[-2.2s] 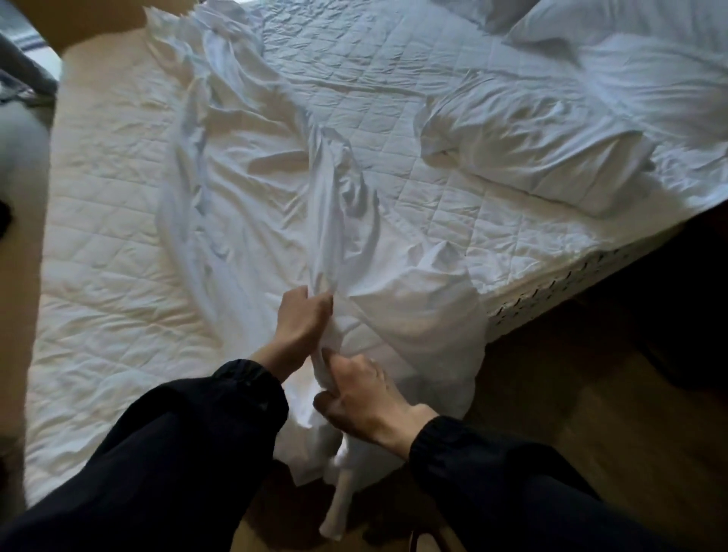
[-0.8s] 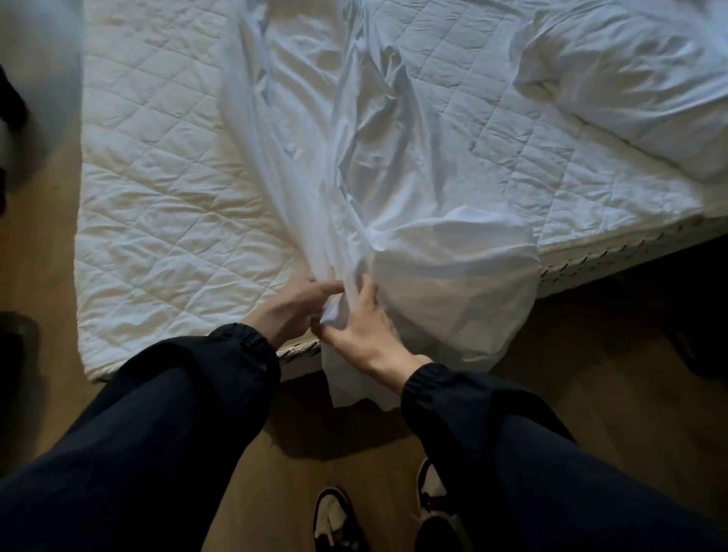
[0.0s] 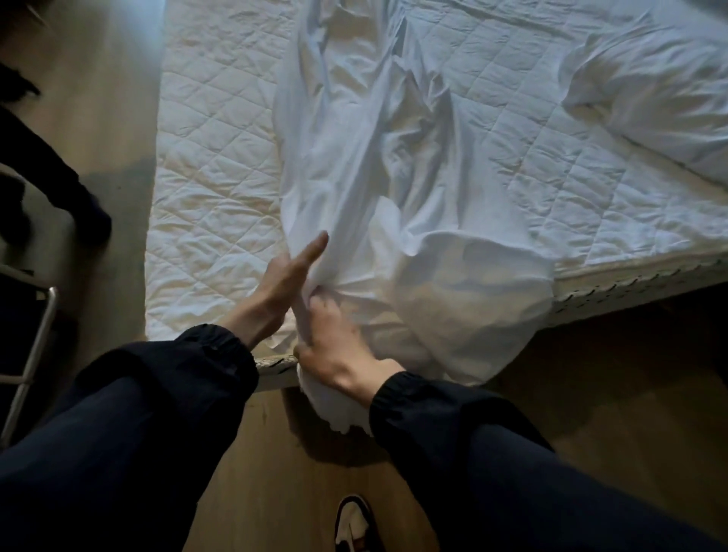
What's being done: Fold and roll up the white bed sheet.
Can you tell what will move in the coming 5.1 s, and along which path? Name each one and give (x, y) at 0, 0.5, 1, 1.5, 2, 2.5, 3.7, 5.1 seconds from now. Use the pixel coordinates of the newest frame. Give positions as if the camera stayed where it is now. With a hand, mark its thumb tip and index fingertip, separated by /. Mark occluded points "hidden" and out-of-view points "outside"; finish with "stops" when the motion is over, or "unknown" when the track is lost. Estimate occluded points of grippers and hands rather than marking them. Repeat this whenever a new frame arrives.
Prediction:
white bed sheet: (392, 205) (383, 210) (388, 208) (376, 214) (372, 220) (384, 220) (374, 244) (406, 149)
left hand: (334, 245)/(330, 252) (336, 289)/(292, 243) (409, 280)/(404, 287) (371, 293)/(380, 288) (372, 267)/(358, 265) (416, 325)/(375, 284) (304, 332)/(304, 324) (315, 58)/(287, 22)
right hand: (301, 337)/(302, 308) (433, 294)/(440, 270) (437, 320)/(443, 308) (383, 328)/(388, 316) (457, 325)/(465, 332) (371, 429)/(385, 429) (395, 354)/(404, 329) (600, 39)/(610, 13)

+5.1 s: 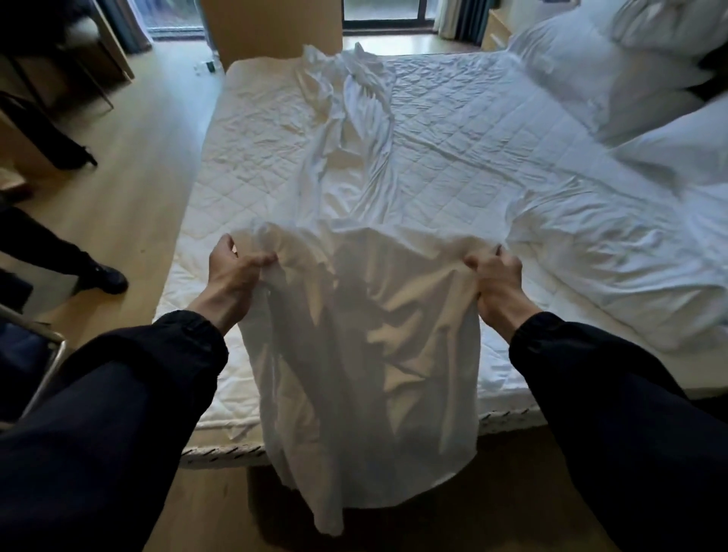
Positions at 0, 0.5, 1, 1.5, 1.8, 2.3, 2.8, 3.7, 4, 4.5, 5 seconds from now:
white bed sheet: (358, 285) (373, 211) (356, 220) (352, 235) (342, 210) (342, 210) (342, 210) (342, 210) (342, 210) (344, 183) (325, 173)
left hand: (276, 258)/(258, 242) (257, 41)/(250, 32) (312, 223)/(296, 232) (339, 290)/(344, 263) (318, 262)/(323, 241) (242, 232)/(256, 214) (262, 205)/(275, 194) (287, 186)/(306, 183) (312, 187)/(331, 185) (337, 175)/(355, 175) (296, 168)/(306, 163)
right hand: (465, 259)/(466, 248) (492, 49)/(495, 43) (448, 244)/(465, 254) (380, 293)/(379, 276) (348, 262)/(355, 256) (273, 247)/(292, 239) (275, 224)/(295, 215) (305, 198)/(327, 193) (339, 207)/(365, 197) (310, 187)/(312, 189) (296, 184)/(299, 189)

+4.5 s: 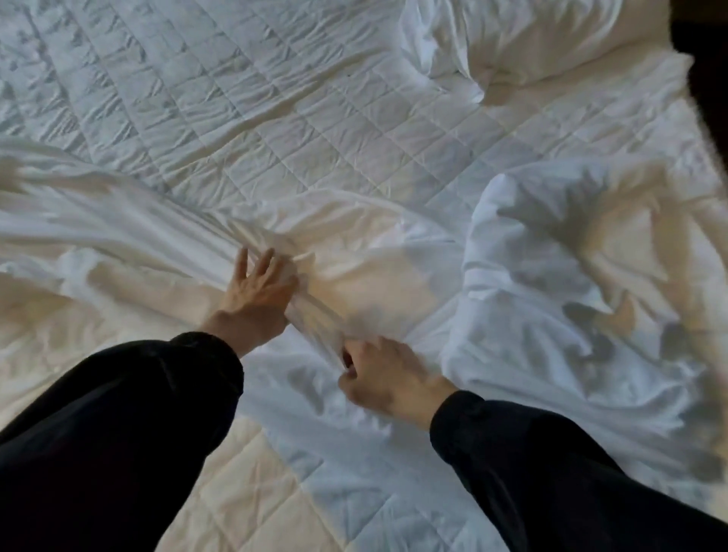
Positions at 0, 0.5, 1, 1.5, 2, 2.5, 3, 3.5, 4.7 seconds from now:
white bed sheet: (364, 290) (298, 329) (248, 308) (135, 245) (69, 228) outside outside outside outside
left hand: (290, 306)/(303, 268) (217, 401)/(214, 373) (159, 326)/(180, 286) (55, 241)/(70, 186) (25, 228)/(43, 214) outside outside outside outside
right hand: (350, 370)/(353, 366) (310, 407)/(315, 400) (219, 384)/(229, 340) (98, 303)/(114, 235) (90, 254)/(94, 240) outside/(20, 295) outside outside outside

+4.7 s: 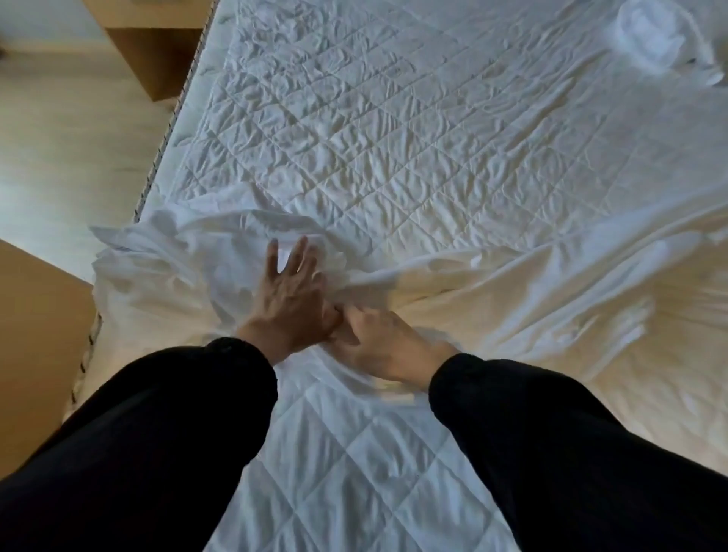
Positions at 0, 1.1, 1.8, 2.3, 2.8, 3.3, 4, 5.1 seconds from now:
white bed sheet: (415, 302) (342, 350) (222, 342) (248, 275) (249, 247) (267, 269) (287, 249) (256, 229)
left hand: (341, 303)/(325, 265) (165, 411)/(131, 426) (153, 255)/(152, 252) (189, 226)/(173, 197) (203, 137)/(207, 140) (240, 228)/(250, 238) (271, 193)/(266, 220) (189, 126)/(189, 137)
right hand: (319, 337)/(338, 322) (243, 398)/(254, 387) (243, 243)/(256, 249) (250, 204)/(272, 170) (288, 129)/(294, 147) (236, 200)/(255, 208) (341, 119)/(325, 147) (316, 144)/(317, 139)

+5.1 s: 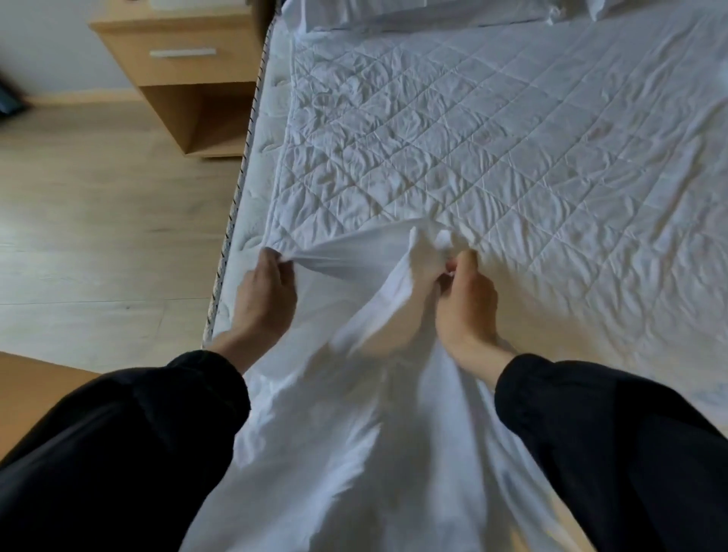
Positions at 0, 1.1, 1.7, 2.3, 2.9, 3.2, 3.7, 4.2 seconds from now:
white bed sheet: (381, 398) (316, 320) (323, 319) (343, 373) (322, 433) (307, 498) outside outside
left hand: (283, 256)/(280, 267) (203, 266)/(198, 280) (206, 328)/(199, 334) (150, 430)/(151, 438) (114, 464)/(105, 452) (102, 465)/(98, 466) outside/(48, 534) outside/(133, 539)
right hand: (449, 274)/(450, 266) (330, 201)/(331, 196) (244, 280)/(251, 246) (202, 436)/(210, 436) (217, 463)/(231, 427) (190, 467)/(187, 481) (124, 496)/(136, 495) (203, 517)/outside

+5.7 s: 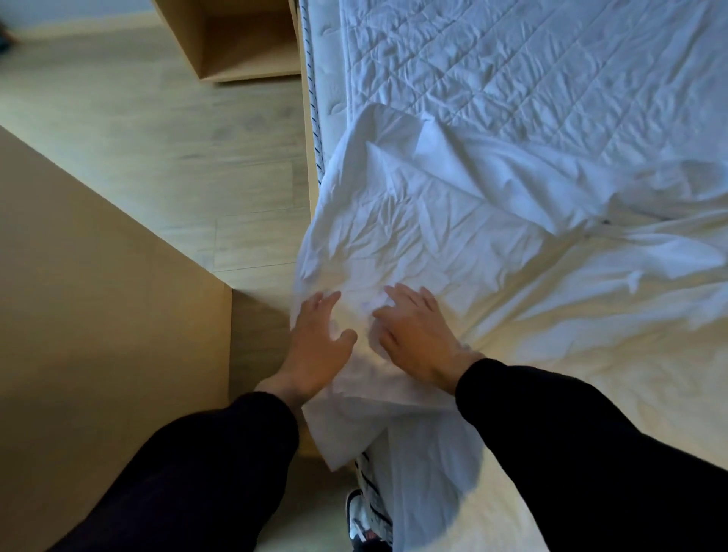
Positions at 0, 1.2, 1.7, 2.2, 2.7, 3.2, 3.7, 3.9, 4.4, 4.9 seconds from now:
white bed sheet: (500, 273) (468, 181) (469, 166) (550, 167) (554, 167) (593, 184) (647, 180) (659, 187) (696, 229) (594, 236)
left hand: (350, 326)/(335, 288) (357, 90)/(351, 99) (329, 129)/(321, 107) (465, 136)/(457, 113) (460, 83)/(447, 84) (550, 209)/(568, 187) (597, 268)/(631, 252) (599, 280)/(639, 264) (616, 314)/(646, 305) (558, 256)/(590, 253)
right hand: (380, 325)/(374, 311) (433, 112)/(434, 123) (405, 136)/(412, 127) (496, 170)/(521, 154) (507, 200)/(541, 183) (560, 286)/(594, 287) (604, 315)/(615, 331) (620, 331)/(614, 345) (610, 365)/(614, 385) (578, 372)/(618, 394)

